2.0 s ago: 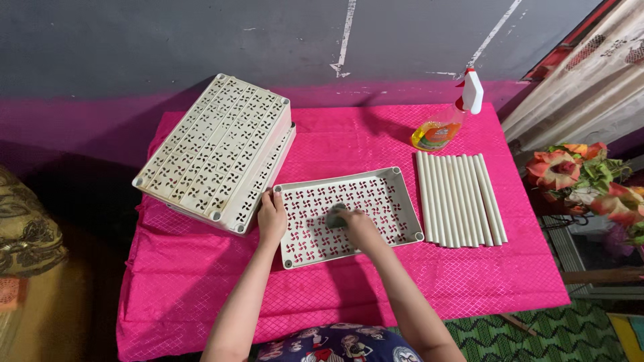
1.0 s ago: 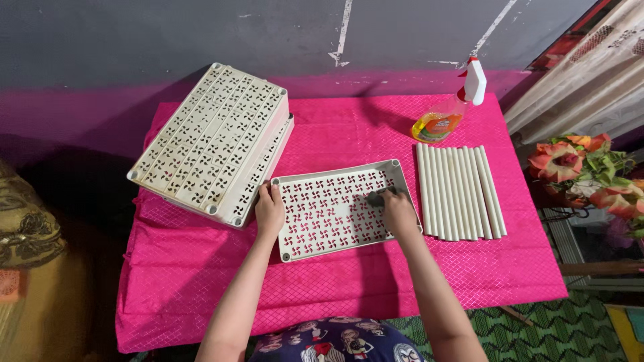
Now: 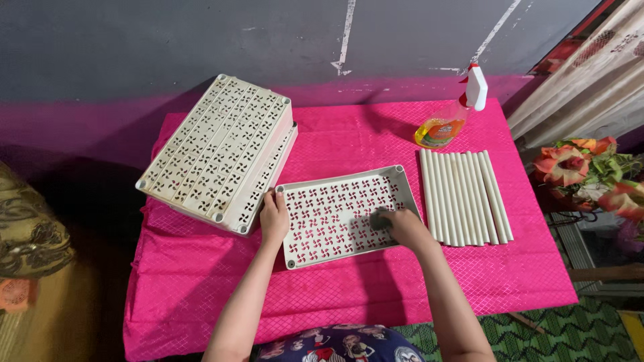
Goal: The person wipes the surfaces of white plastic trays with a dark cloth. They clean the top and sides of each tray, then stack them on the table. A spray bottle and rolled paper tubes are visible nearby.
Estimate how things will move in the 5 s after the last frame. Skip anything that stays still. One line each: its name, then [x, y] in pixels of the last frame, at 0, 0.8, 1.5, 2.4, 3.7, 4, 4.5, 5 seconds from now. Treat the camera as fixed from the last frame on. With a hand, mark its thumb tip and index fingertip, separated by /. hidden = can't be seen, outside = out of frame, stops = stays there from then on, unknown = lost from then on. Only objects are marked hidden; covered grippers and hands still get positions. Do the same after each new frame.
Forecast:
dark cloth: [379, 219] [368, 227] [376, 213] [377, 210] [341, 197] [374, 201] [309, 203] [344, 192]
right hand: [393, 224]/[379, 214] [383, 232]/[372, 222] [390, 222]/[382, 211] [391, 218]/[382, 207] [356, 204]/[347, 193] [388, 207]/[382, 199] [325, 204]/[319, 198] [356, 195]/[350, 185]

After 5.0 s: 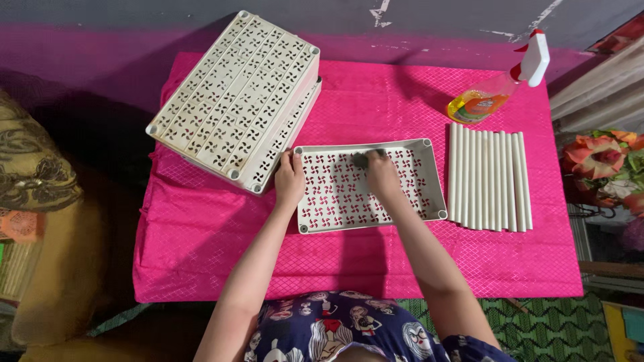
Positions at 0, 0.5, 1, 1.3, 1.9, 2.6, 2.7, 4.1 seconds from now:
dark cloth: [363, 160] [317, 173] [310, 168] [309, 165] [311, 199] [317, 195] [311, 200] [361, 220]
right hand: [375, 164]/[370, 152] [335, 177]/[321, 166] [320, 177]/[304, 161] [316, 171]/[305, 157] [323, 200]/[308, 192] [318, 200]/[318, 190] [309, 210]/[307, 198] [367, 228]/[358, 215]

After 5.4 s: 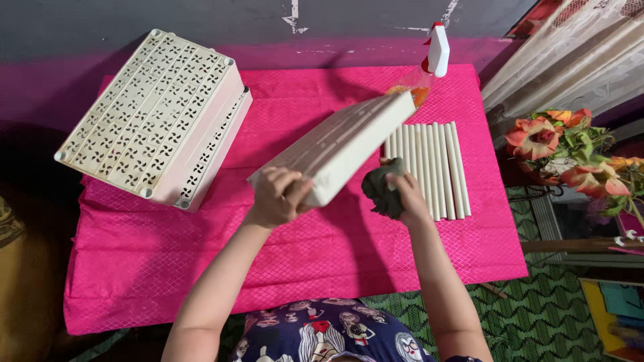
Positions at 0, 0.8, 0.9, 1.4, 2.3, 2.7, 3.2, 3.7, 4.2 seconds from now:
dark cloth: [383, 188] [382, 177] [378, 177] [370, 152] [373, 149] [381, 135] [321, 133] [232, 148] [225, 151]
white perforated plastic tray: [334, 147] [331, 170] [328, 168] [318, 143] [329, 136] [338, 126] [346, 119] stops
white perforated plastic tray: [148, 112] [148, 112] [148, 112] [148, 112] [148, 112] [148, 112] [148, 112] [148, 112] [148, 92]
left hand: [315, 206]/[309, 180] [333, 244]/[340, 241] [333, 242]/[342, 241] [275, 175]/[260, 167] [292, 163]/[281, 150] [306, 154]/[294, 143] [177, 145]/[160, 131] [99, 149]/[75, 152] [106, 141]/[82, 139]
right hand: [391, 173]/[383, 159] [372, 150]/[372, 153] [369, 150]/[367, 150] [356, 131]/[357, 137] [361, 159]/[374, 132] [370, 143]/[380, 120] [308, 140]/[314, 120] [211, 130]/[227, 112] [206, 125]/[229, 106]

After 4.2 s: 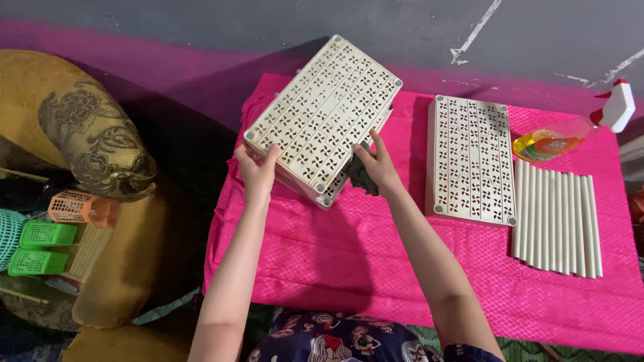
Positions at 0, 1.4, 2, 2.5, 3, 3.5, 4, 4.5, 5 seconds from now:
dark cloth: [361, 172] [605, 281] [511, 240] [496, 252] [501, 242] [431, 195] [461, 196] [475, 224] [452, 237]
white perforated plastic tray: [325, 111] [462, 250] [477, 259] [478, 263] [479, 265] [468, 271] [475, 277] [488, 270] [490, 271]
small white plastic hook: hidden [429, 228] [431, 234] [429, 242] [427, 245] [412, 251] [419, 256] [433, 250] [458, 238]
left hand: [275, 145]/[250, 138] [362, 213]/[355, 223] [388, 227]/[385, 211] [424, 263]/[416, 224] [421, 269]/[414, 229] [401, 273]/[400, 237] [409, 277]/[408, 239] [424, 272]/[416, 234] [428, 270]/[413, 231]
right hand: [357, 146]/[372, 131] [609, 261]/[615, 245] [497, 258]/[492, 227] [494, 274]/[483, 247] [489, 258]/[478, 232] [427, 212]/[424, 196] [457, 210]/[455, 188] [470, 250]/[454, 219] [454, 262]/[447, 237]

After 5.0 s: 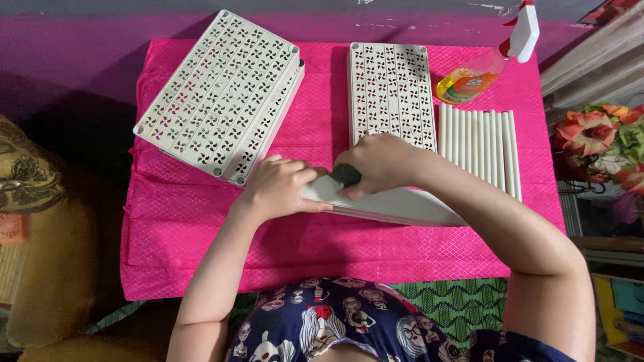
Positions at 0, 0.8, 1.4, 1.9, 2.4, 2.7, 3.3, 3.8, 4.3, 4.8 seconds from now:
dark cloth: [346, 175] [431, 109] [375, 177] [294, 199] [287, 197] [359, 185] [404, 174] [354, 184] [296, 194] [322, 175]
white perforated plastic tray: [374, 201] [381, 195] [382, 182] [383, 184] [385, 182] stops
small white plastic hook: [359, 176] [396, 146] stops
left hand: [329, 213]/[314, 177] [340, 210]/[330, 174] [315, 201]/[299, 169] [312, 195]/[304, 172] [306, 189]/[303, 174] [317, 205]/[302, 174] [313, 207]/[300, 176] [310, 206]/[297, 172] [307, 194]/[296, 172] [315, 203]/[299, 166]
right hand: [347, 200]/[345, 176] [412, 120]/[424, 99] [368, 185]/[381, 159] [308, 212]/[295, 198] [304, 208]/[290, 194] [362, 186]/[354, 176] [404, 184]/[400, 167] [365, 198]/[351, 185] [311, 206]/[297, 191] [332, 182]/[321, 170]

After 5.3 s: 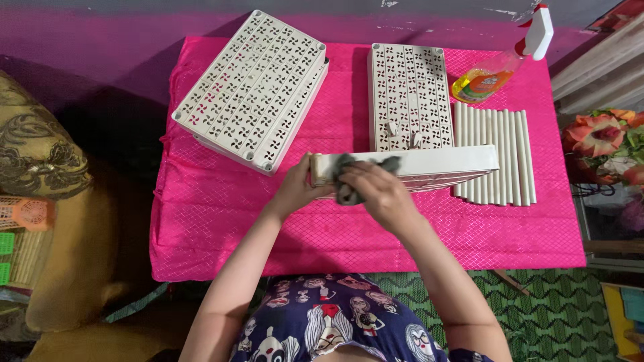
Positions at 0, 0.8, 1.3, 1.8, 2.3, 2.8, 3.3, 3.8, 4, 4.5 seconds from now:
dark cloth: [350, 178] [342, 179] [345, 185] [320, 174] [324, 187] [319, 169] [352, 161] [319, 168] [351, 167] [343, 170]
left hand: [333, 189]/[320, 160] [335, 190]/[322, 160] [334, 192]/[321, 160] [334, 189]/[326, 164] [336, 182]/[326, 167] [335, 190]/[326, 167] [338, 194]/[324, 165] [340, 195]/[331, 166] [341, 196]/[326, 168] [341, 193]/[325, 167]
right hand: [353, 187]/[344, 174] [345, 190]/[337, 177] [351, 195]/[340, 181] [329, 182]/[316, 170] [331, 185]/[320, 179] [329, 188]/[315, 167] [373, 170]/[355, 154] [336, 188]/[318, 166] [364, 178]/[347, 157] [360, 180]/[343, 164]

